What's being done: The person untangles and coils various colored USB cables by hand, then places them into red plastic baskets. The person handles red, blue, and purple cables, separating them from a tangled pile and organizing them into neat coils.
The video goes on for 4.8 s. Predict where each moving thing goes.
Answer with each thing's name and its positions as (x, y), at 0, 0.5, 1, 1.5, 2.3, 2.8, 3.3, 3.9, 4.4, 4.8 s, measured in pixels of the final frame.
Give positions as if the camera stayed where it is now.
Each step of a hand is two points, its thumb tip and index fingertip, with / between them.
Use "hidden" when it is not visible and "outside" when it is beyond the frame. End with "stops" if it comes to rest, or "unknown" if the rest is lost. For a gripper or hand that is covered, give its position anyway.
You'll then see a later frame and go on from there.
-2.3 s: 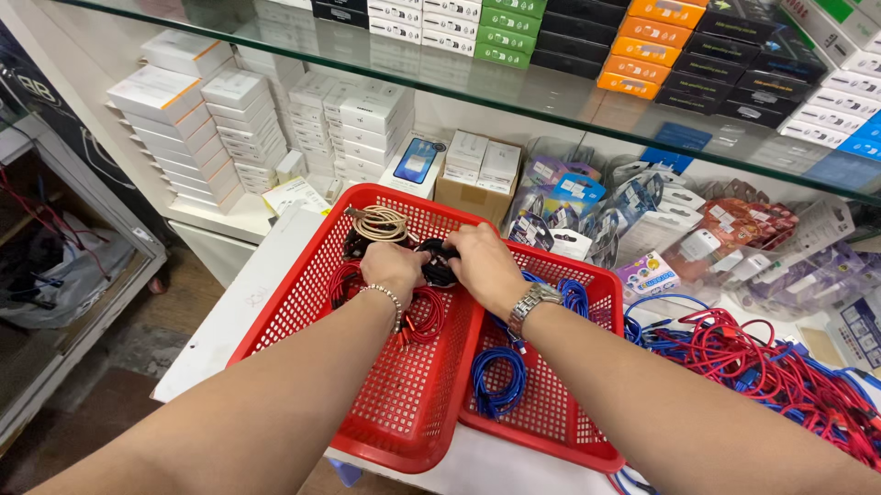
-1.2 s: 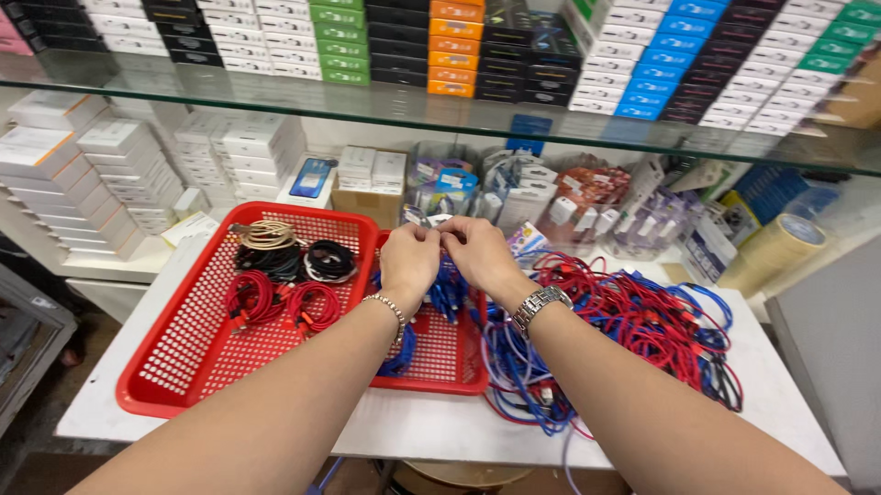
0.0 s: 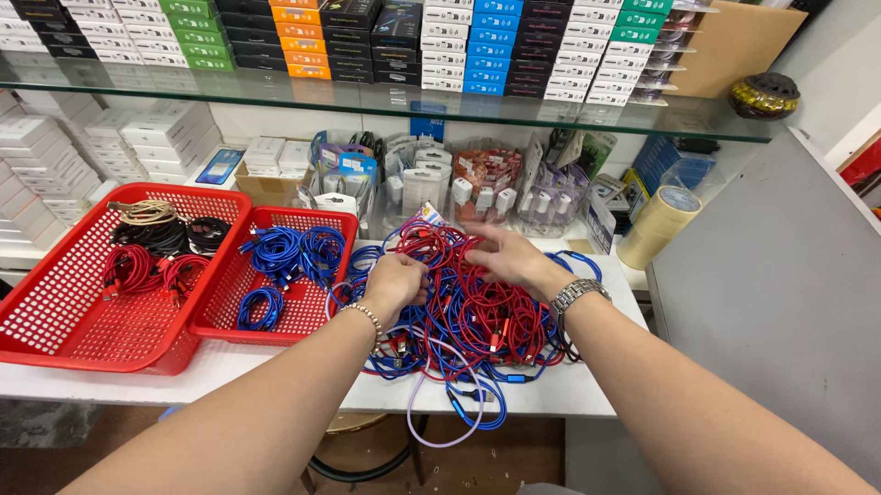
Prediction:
red USB cable: hidden hidden (466, 280) (417, 272) (396, 270) (421, 181) (442, 182) (474, 160) (507, 240) (450, 232)
left hand: (423, 267)/(427, 273) (427, 280)/(428, 286) (421, 317)/(430, 321) (408, 243)/(430, 256) (407, 225)/(411, 248) (387, 200)/(405, 207) (484, 203)/(502, 223) (418, 194)/(433, 200) (365, 175)/(394, 173) (434, 220)/(442, 204)
right hand: (468, 256)/(465, 230) (484, 382)/(480, 372) (500, 258)/(506, 263) (426, 270)/(421, 274) (385, 288)/(373, 269) (475, 229)/(475, 250) (498, 268)/(499, 263) (546, 180)/(538, 205) (552, 277)/(558, 272) (461, 246)/(447, 250)

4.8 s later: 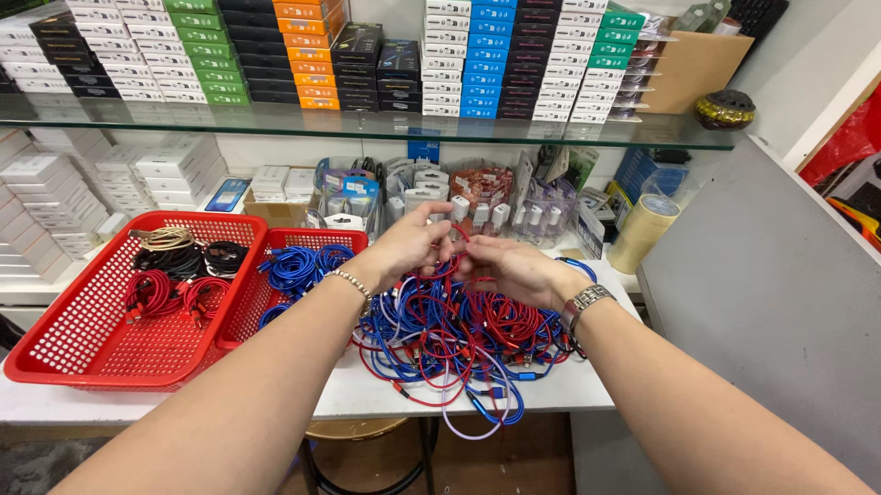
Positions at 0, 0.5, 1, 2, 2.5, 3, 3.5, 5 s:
red USB cable: (460, 237) (470, 244) (482, 237) (498, 202) (480, 214) (488, 252) (491, 219) (477, 232)
left hand: (446, 225)/(451, 212) (462, 234)/(463, 253) (473, 241)/(468, 264) (449, 213)/(447, 235) (431, 181)/(446, 179) (487, 230)/(492, 239) (478, 173)/(494, 178) (481, 217)/(477, 234)
right hand: (471, 248)/(457, 254) (492, 243)/(485, 247) (501, 235)/(493, 245) (563, 209)/(551, 219) (511, 244)/(498, 257) (504, 265)/(488, 279) (489, 270)/(470, 277) (492, 273)/(474, 291)

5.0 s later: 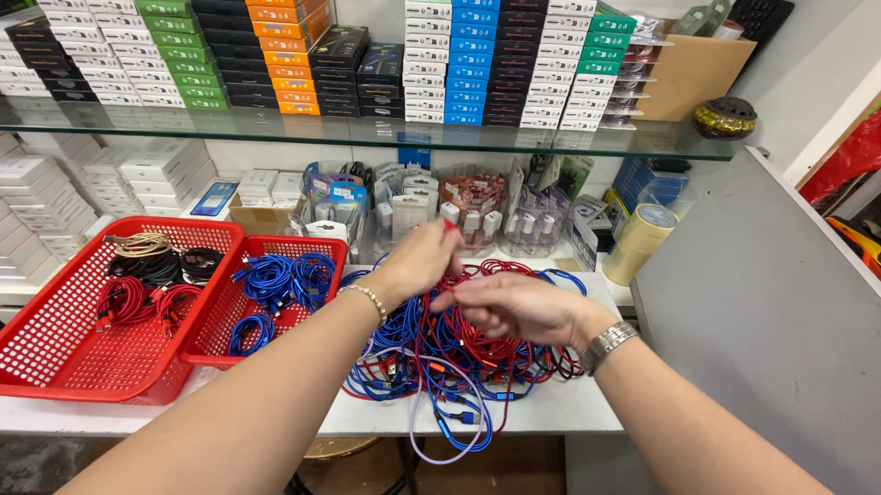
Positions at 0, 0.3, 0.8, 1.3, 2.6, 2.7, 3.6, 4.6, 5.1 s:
red USB cable: (452, 247) (476, 260) (471, 284) (443, 261) (461, 256) (462, 260) (407, 257) (164, 290) (168, 298)
left hand: (457, 231)/(455, 248) (467, 219)/(481, 242) (477, 263)/(469, 306) (445, 222)/(454, 234) (460, 254)/(463, 252) (462, 257)/(461, 253) (397, 251)/(387, 247) (155, 298)/(159, 297) (166, 297)/(156, 294)
right hand: (463, 292)/(445, 310) (517, 243)/(502, 253) (492, 276)/(490, 290) (443, 297)/(439, 313) (478, 251)/(468, 249) (471, 253)/(468, 253) (422, 245)/(421, 245) (197, 279)/(200, 276) (196, 284)/(203, 277)

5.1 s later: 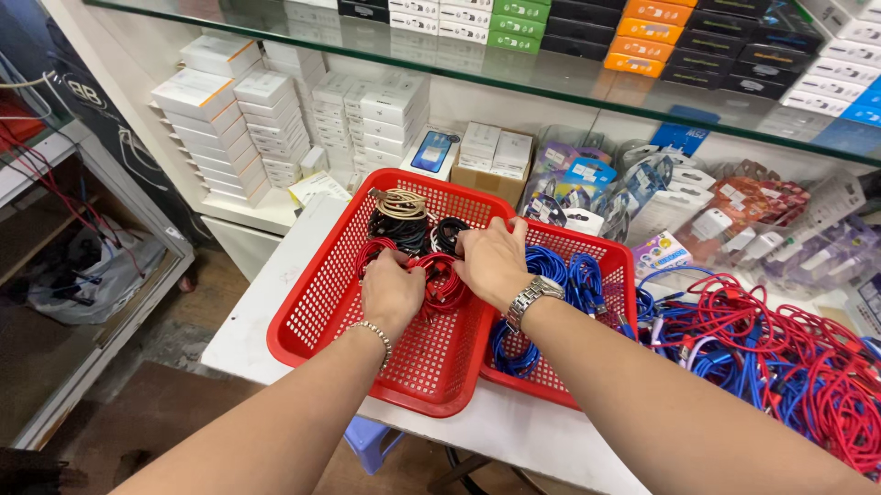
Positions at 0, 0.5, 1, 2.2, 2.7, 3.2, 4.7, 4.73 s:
light purple USB cable: hidden hidden hidden outside outside (877, 365) outside outside
left hand: (417, 268)/(402, 261) (546, 258)/(537, 252) (726, 311)/(712, 309) (703, 381)/(678, 385) (758, 360)/(748, 336) (859, 298)/(845, 303) (857, 259)/(802, 178) outside/(834, 193)
right hand: (457, 265)/(463, 258) (557, 267)/(563, 262) (781, 372)/(784, 375) outside outside (844, 361)/(821, 360) outside outside

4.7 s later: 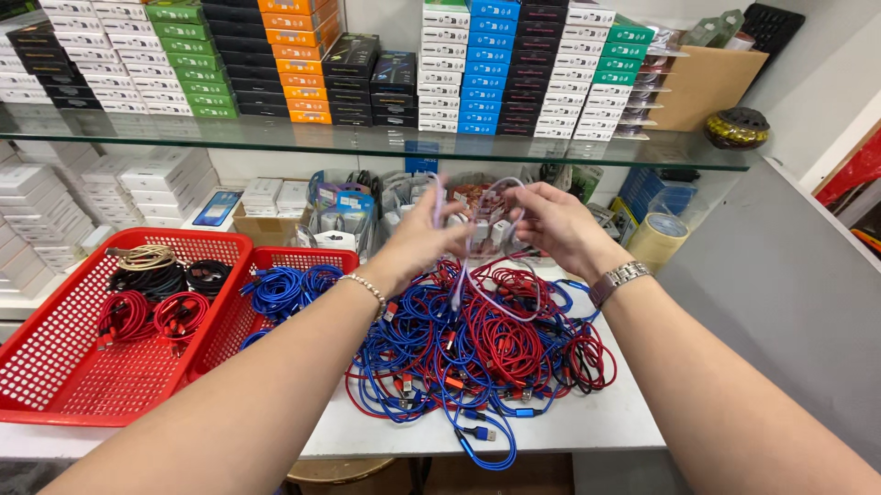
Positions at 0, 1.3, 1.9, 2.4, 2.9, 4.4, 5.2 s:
light purple USB cable: (472, 241) (447, 248) (441, 273) (504, 283) (434, 277) (509, 214) (467, 183)
left hand: (468, 224)/(438, 174) (450, 224)/(461, 225) (433, 250)/(443, 261) (443, 257)/(450, 264) (457, 237)/(467, 250) (412, 202)/(425, 218) (400, 187)/(434, 193)
right hand: (518, 195)/(506, 201) (480, 239)/(467, 250) (513, 276)/(503, 280) (576, 207)/(558, 208) (493, 261)/(495, 237) (551, 206)/(555, 203) (521, 201)/(515, 214)

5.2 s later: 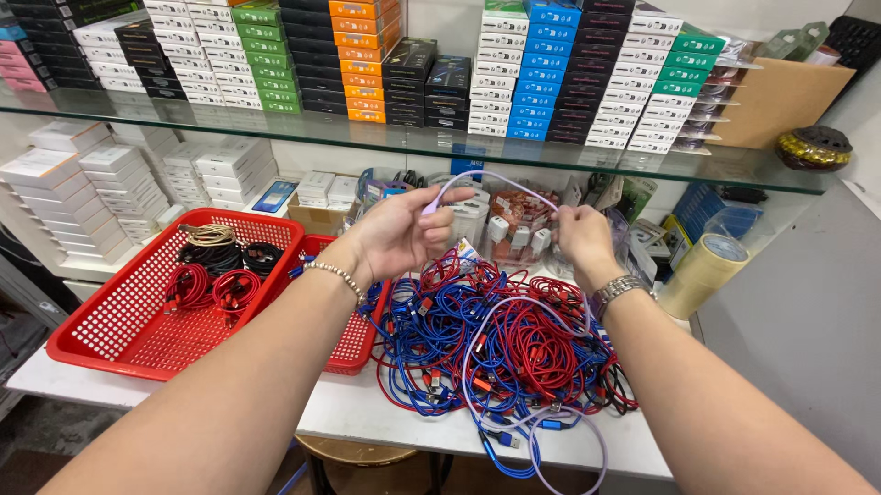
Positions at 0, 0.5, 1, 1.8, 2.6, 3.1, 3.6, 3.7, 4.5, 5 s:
light purple USB cable: (509, 186) (484, 220) (489, 238) (521, 210) (498, 251) (475, 253) (461, 209) (453, 195) (462, 236) (439, 234)
left hand: (444, 185)/(476, 192) (458, 164)/(477, 169) (474, 227)/(487, 259) (476, 219)/(491, 266) (495, 212)/(505, 246) (482, 230)/(483, 270) (455, 163)/(475, 175) (477, 186)/(490, 210) (454, 188)/(469, 203) (415, 187)/(417, 196)
right hand: (564, 208)/(556, 221) (501, 250)/(501, 260) (515, 214)/(513, 225) (530, 201)/(516, 212) (524, 220)/(517, 232) (503, 254)/(485, 274) (476, 275)/(456, 291) (474, 279)/(453, 295) (459, 258)/(452, 264) (471, 275)/(472, 275)

